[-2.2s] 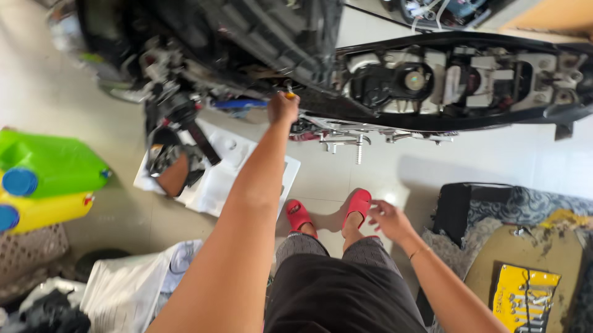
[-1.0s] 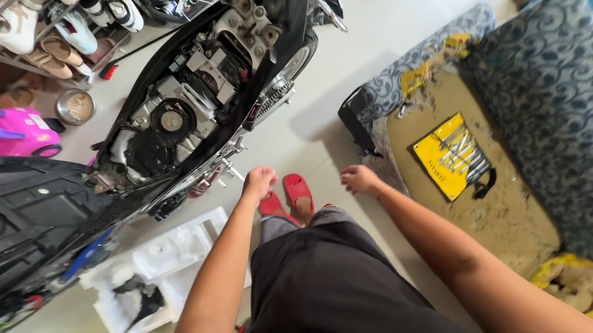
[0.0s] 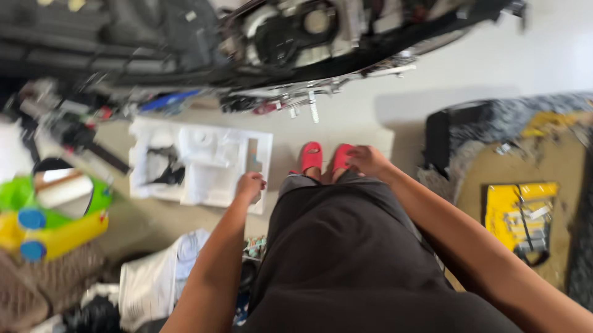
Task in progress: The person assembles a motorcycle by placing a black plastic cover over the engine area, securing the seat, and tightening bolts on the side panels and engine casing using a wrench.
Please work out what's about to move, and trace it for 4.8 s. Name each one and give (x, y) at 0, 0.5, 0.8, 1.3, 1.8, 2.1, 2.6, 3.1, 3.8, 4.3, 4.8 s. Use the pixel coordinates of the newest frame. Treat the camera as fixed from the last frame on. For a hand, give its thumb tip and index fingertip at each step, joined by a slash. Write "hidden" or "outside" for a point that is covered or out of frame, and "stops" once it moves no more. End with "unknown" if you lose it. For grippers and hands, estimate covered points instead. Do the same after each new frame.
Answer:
white foam packing tray: (199, 165) (199, 165) (199, 165) (199, 165) (205, 168) (208, 166) (213, 164) (225, 164) (216, 154) stops
small silver bolt: hidden hidden hidden hidden hidden hidden hidden hidden (320, 166) (447, 140) (475, 111)
left hand: (262, 180)/(265, 178) (292, 210)/(294, 210) (284, 197)/(287, 196) (244, 151)/(238, 151) (257, 150)/(243, 151) (258, 150)/(245, 149) (253, 149)/(246, 144) (252, 151)/(249, 148) (317, 160)/(318, 157) (455, 137)/(451, 134) (425, 49)/(421, 25)
right hand: (349, 160)/(346, 156) (358, 174)/(356, 172) (314, 175)/(311, 167) (267, 164)/(258, 155) (272, 166)/(263, 162) (271, 168)/(262, 161) (271, 168)/(263, 162) (276, 169)/(269, 164) (322, 158)/(319, 158) (444, 146)/(435, 141) (472, 114)/(468, 115)

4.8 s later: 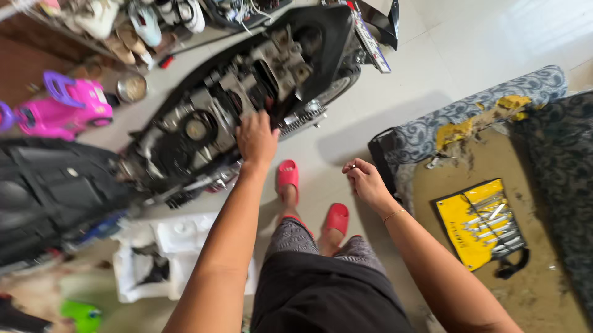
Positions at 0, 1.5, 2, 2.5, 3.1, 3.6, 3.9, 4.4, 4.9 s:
small silver bolt: (351, 166) (293, 128) hidden hidden hidden (196, 122) (201, 122) (209, 122) (209, 122)
left hand: (282, 131)/(268, 116) (264, 136)/(260, 118) (202, 175)/(211, 174) (177, 181)/(182, 180) (161, 178)/(178, 186) (167, 179)/(177, 185) (166, 177)/(175, 184) (170, 175)/(171, 178) (166, 171)/(170, 171)
right hand: (350, 170)/(346, 172) (277, 117)/(282, 126) (253, 123)/(270, 137) (255, 123)/(272, 138) (235, 153)/(238, 153) (188, 116)/(189, 115) (177, 126)/(169, 115) (203, 171)/(184, 167) (202, 169)/(184, 166)

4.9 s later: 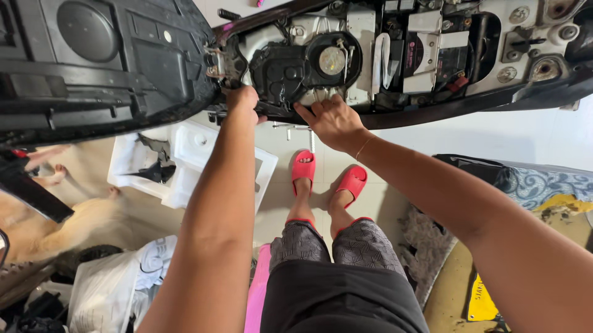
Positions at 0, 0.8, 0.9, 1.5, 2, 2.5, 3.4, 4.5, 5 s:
left hand: (253, 91)/(252, 91) (244, 108)/(277, 106) (246, 112)/(279, 115) (299, 108)/(301, 109) (312, 105)/(316, 108) (314, 105)/(317, 106) (275, 118)/(285, 116) (257, 117)/(270, 104) (259, 119)/(266, 104)
right hand: (318, 121)/(298, 105) (428, 102)/(428, 108) (428, 99)/(436, 104) (431, 97)/(439, 98) (366, 118)/(375, 114) (366, 114)/(381, 109) (377, 130)/(380, 121) (237, 105)/(247, 90) (235, 110)/(241, 98)

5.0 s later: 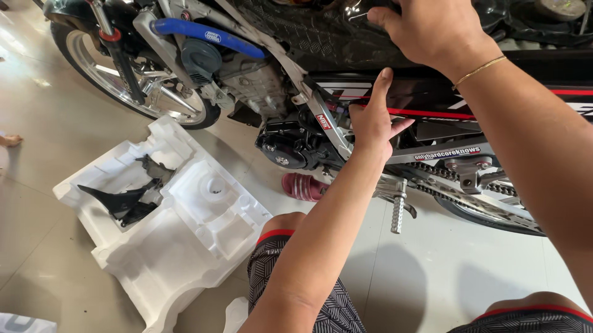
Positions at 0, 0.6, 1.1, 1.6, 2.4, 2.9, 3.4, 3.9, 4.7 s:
small silver bolt: (564, 27) (564, 27) (564, 27) (564, 27) (564, 27) (564, 27) (564, 27) (561, 33) (557, 43)
left hand: (386, 70)/(375, 94) (380, 74)/(365, 100) (300, 43)/(296, 65) (304, 28)/(290, 65) (281, 38)/(286, 62) (308, 82)/(311, 96) (417, 177)/(412, 174) (525, 327)/(476, 318) outside
right hand: (371, 16)/(389, 4) (373, 14)/(396, 7) (371, 16)/(399, 13) (369, 14)/(399, 14) (392, 19)/outside (375, 202)/(377, 198) outside outside outside

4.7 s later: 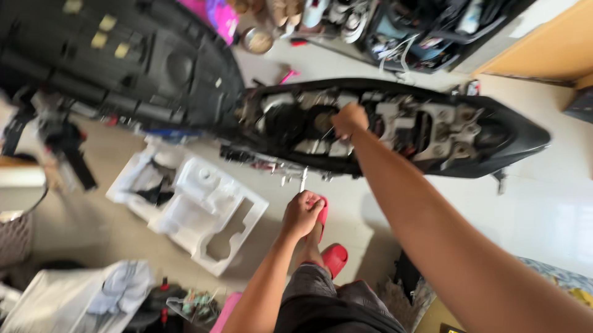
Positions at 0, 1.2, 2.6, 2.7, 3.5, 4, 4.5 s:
small silver bolt: (328, 133) outside (468, 64) (445, 67) (334, 8) (331, 7) (332, 17)
left hand: (323, 199)/(317, 198) (553, 93)/(553, 78) (529, 84)/(510, 75) (523, 71)/(501, 70) (376, 60)/(346, 77) (370, 74)/(342, 82) (368, 78)/(343, 87)
right hand: (338, 118)/(339, 126) outside (452, 63)/(455, 68) (427, 67)/(431, 70) (321, 14)/(325, 16) (320, 10)/(323, 15) (320, 18)/(323, 24)

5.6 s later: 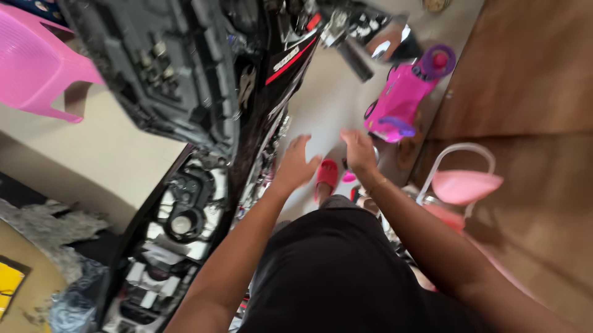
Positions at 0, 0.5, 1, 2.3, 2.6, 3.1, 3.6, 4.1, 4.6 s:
small silver bolt: hidden hidden hidden (308, 144) (277, 82) hidden hidden hidden hidden
left hand: (318, 154)/(307, 132) (352, 96)/(336, 76) (306, 179)/(294, 169) (292, 178)/(285, 170) (282, 115)/(275, 107) (261, 76)/(252, 69) (261, 74)/(251, 69) (264, 74)/(254, 70) (265, 75)/(255, 73)
right hand: (343, 129)/(341, 136) (370, 58)/(365, 77) (365, 75)/(361, 83) (309, 150)/(313, 150) (282, 84)/(279, 81) (269, 67)/(265, 63) (276, 67)/(273, 61) (270, 72)/(270, 70) (260, 76)/(261, 68)

